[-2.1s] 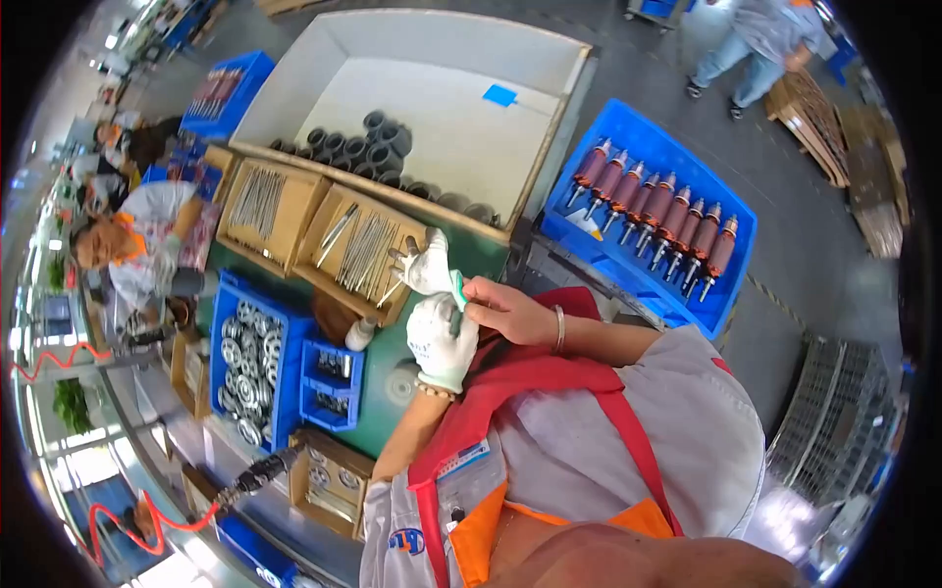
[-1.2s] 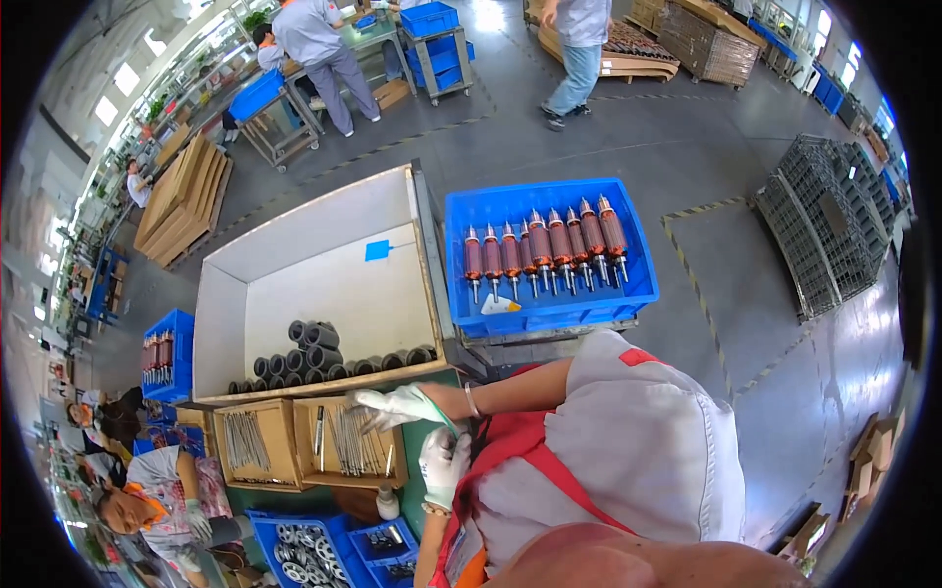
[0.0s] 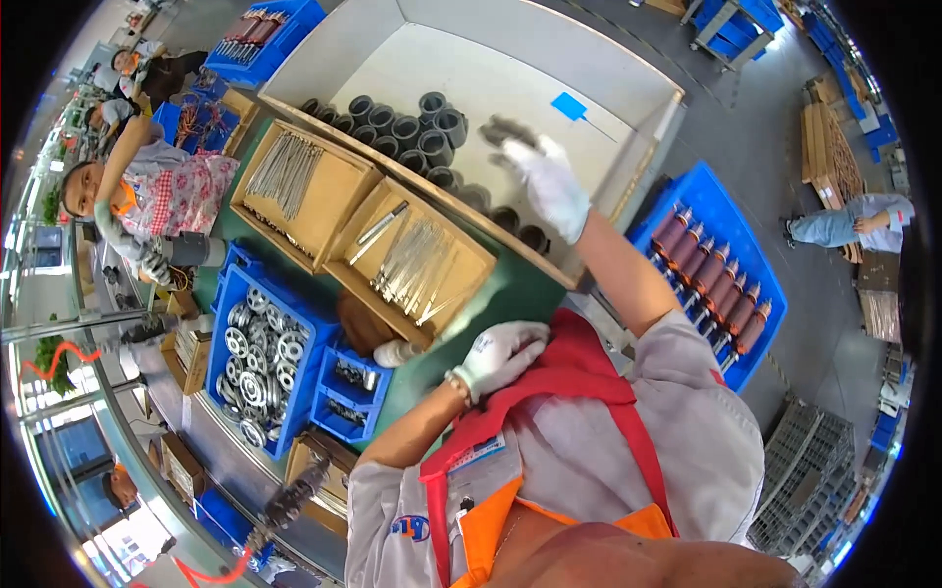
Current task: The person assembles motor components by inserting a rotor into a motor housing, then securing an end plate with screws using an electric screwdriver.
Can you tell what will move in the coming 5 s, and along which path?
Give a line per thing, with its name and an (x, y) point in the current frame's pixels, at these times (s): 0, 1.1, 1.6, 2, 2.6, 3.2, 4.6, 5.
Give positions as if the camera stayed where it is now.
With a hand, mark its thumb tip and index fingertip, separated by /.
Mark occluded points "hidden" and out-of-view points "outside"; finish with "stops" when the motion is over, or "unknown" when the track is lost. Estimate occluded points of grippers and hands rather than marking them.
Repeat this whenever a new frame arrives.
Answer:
pair of dark grey motor housings: hidden (482, 147) (545, 195) (558, 172) (522, 344) (385, 478) hidden hidden
pair of dark grey motor housings: hidden (518, 233) (518, 233) (518, 233) hidden hidden (498, 226) (490, 229)
left hand: (540, 348)/(544, 338) (363, 237)/(342, 243) (402, 279)/(377, 252) (453, 351)/(439, 331) (390, 412)/(377, 401) (418, 479)/(418, 466) (471, 259)/(471, 239) (478, 214)/(470, 205)
right hand: (508, 148)/(495, 124) (491, 152)/(488, 153) (552, 202)/(548, 202) (562, 192)/(563, 190) (558, 330)/(545, 317) (409, 454)/(404, 455) (508, 239)/(505, 240) (508, 244)/(505, 245)

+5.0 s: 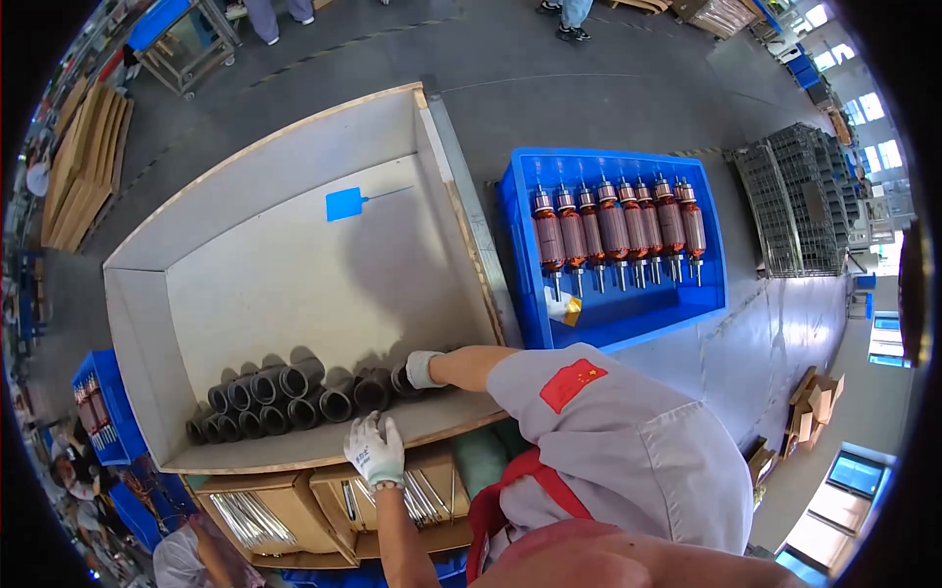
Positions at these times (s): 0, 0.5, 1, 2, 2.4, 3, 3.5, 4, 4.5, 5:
pair of dark grey motor housings: hidden hidden outside outside outside (537, 586) outside outside (367, 546) (369, 507)
pair of dark grey motor housings: (403, 379) (394, 332) (420, 320) (403, 355) (406, 364) (412, 381) (419, 399) stops
left hand: (388, 421)/(373, 416) (384, 470)/(382, 457) (484, 561)/(478, 549) (566, 555)/(558, 550) (550, 585)/outside (540, 581)/(537, 586) outside outside (372, 551)/(368, 558) (369, 510)/(362, 519)
right hand: (428, 378)/(427, 379) (420, 338)/(415, 339) (424, 324)/(420, 314) (421, 375)/(425, 366) (363, 367)/(356, 360) (466, 490)/(452, 487) (488, 483)/(461, 477) (382, 487)/(376, 486) (403, 484)/(378, 478) (435, 490)/(416, 494)

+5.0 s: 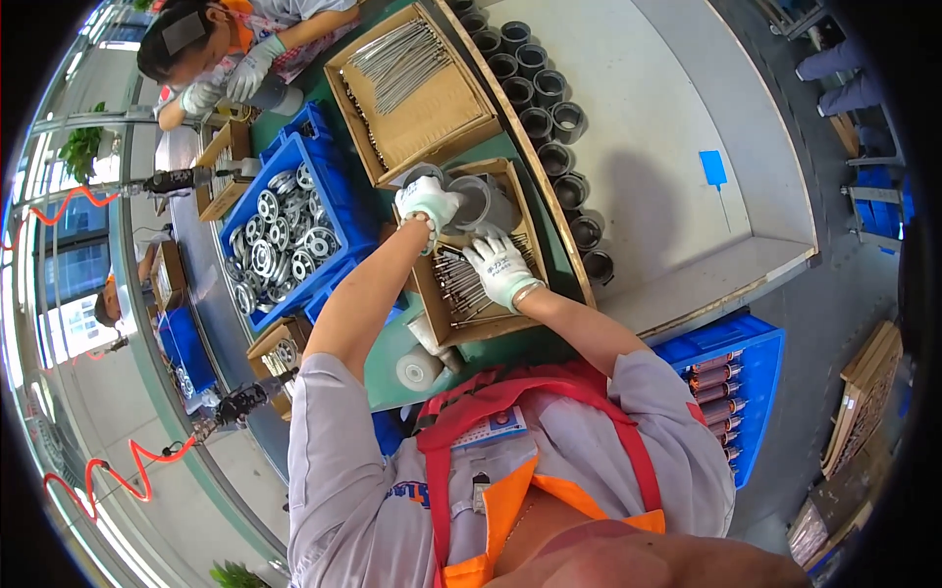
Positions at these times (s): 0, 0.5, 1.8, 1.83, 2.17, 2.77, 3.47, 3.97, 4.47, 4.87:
pair of dark grey motor housings: (459, 200) (456, 175) (461, 181) stops
left hand: (461, 201)/(439, 192) (467, 171)/(451, 179) (492, 458)/(495, 458) (486, 461)/(489, 462) (465, 476)/(466, 482) (488, 445)/(487, 443) (380, 433)/(383, 427) (391, 385)/(390, 372) (396, 381)/(387, 367) (438, 379)/(402, 345)
right hand: (482, 269)/(470, 248) (485, 262)/(477, 230) (485, 334)/(486, 322) (487, 333)/(487, 320) (518, 303)/(517, 298) (517, 332)/(513, 325) (542, 361)/(540, 357) (530, 360)/(531, 356) (562, 398)/(558, 391) (413, 359)/(397, 345)

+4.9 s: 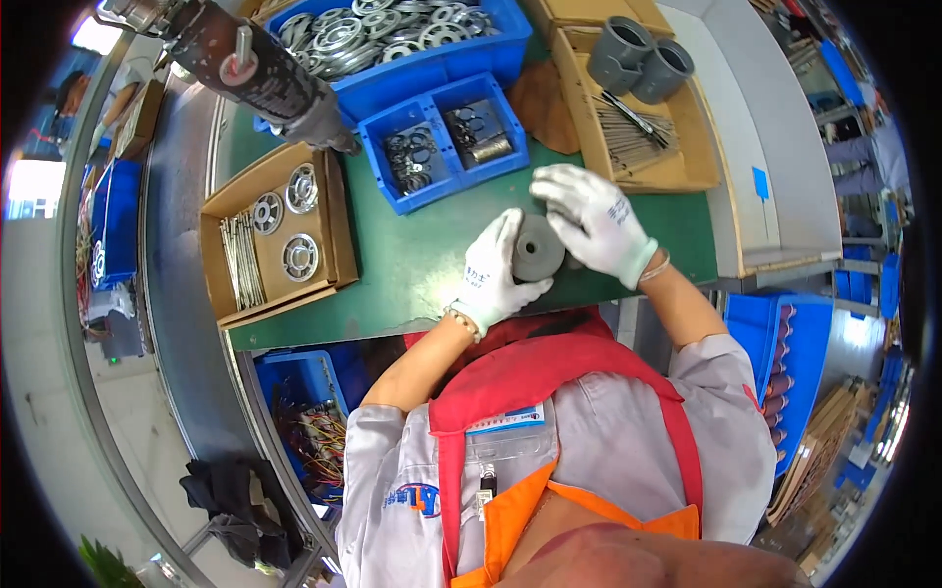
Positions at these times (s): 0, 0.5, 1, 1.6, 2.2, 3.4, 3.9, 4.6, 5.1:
grey cylindrical fixture: (534, 248) (490, 259) stops
round silver end plate: hidden (450, 21) (482, 207) (491, 260) stops
clear plastic washer bag: (490, 148) (490, 148) (490, 148) (488, 157) (472, 112) (470, 121) (482, 109) (491, 113) (501, 106)
left hand: (542, 283)/(511, 213) (451, 228)/(417, 197) (439, 205)/(426, 174) (440, 217)/(433, 195) (490, 135)/(462, 97) (495, 125)/(484, 114) (499, 106)/(478, 93) (476, 101)/(494, 90) (469, 102)/(490, 92)
right hand: (559, 215)/(541, 187) (449, 34)/(442, 18) (498, 202)/(490, 178) (499, 156)/(496, 146) (492, 121)/(478, 101) (498, 130)/(502, 122) (492, 109)/(493, 107) (503, 90)/(494, 92) (529, 73)/(522, 80)

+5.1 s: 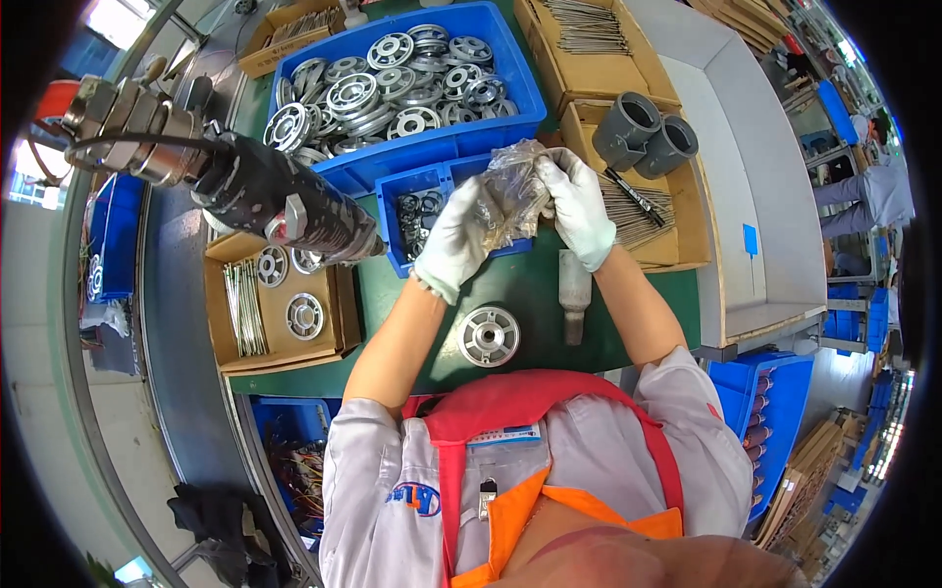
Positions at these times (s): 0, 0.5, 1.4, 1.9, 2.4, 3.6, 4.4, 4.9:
clear plastic washer bag: (511, 193) (538, 162) (502, 178) (513, 182) (540, 194) (583, 282) (422, 438) (383, 426)
left hand: (481, 188)/(501, 174) (470, 183)/(485, 174) (444, 239)/(469, 227) (460, 256)/(466, 234) (514, 214)/(507, 198) (562, 309)/(519, 216) (381, 452)/(378, 432) (392, 434)/(409, 428)
right hand: (540, 159)/(532, 163) (585, 111)/(571, 109) (522, 128)/(524, 125) (532, 151)/(530, 140) (563, 162)/(557, 154) (629, 232)/(606, 217) (476, 437)/(472, 428) (423, 452)/(403, 443)

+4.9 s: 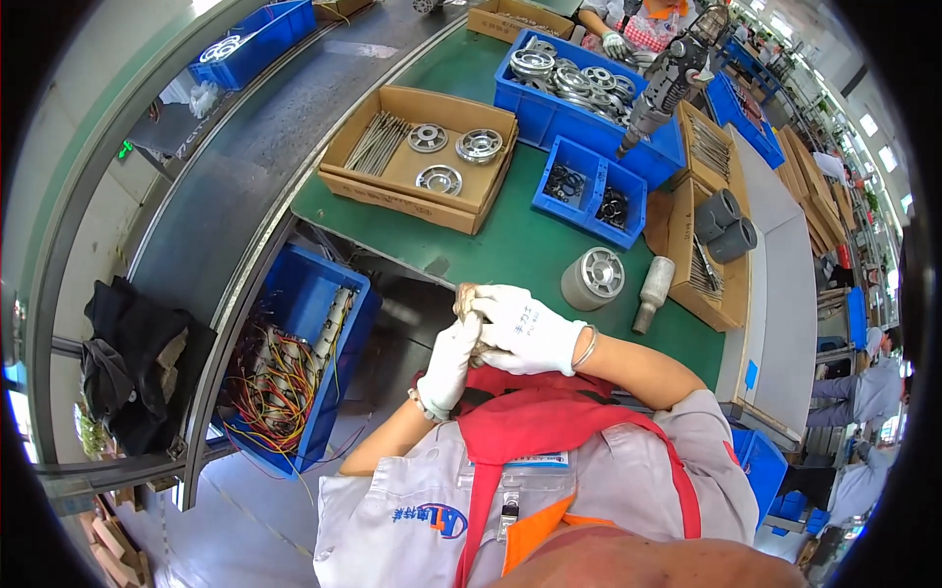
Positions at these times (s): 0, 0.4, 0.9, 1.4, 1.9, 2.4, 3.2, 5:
clear plastic washer bag: (467, 303) (484, 354) (479, 352) (460, 347) (491, 363) (474, 349) (429, 318) hidden
left hand: (470, 315)/(486, 322) (468, 354)/(486, 346) (466, 348)/(473, 327) (473, 346)/(468, 319) (480, 364)/(494, 343) (480, 359)/(492, 342) (422, 342)/(420, 337) (433, 292)/(479, 333)
right hand: (486, 353)/(474, 331) (505, 338)/(477, 320) (494, 338)/(479, 333) (483, 366)/(479, 334) (496, 358)/(491, 345) (494, 361)/(487, 337) (494, 317)/(486, 287) (666, 251)/(668, 226)

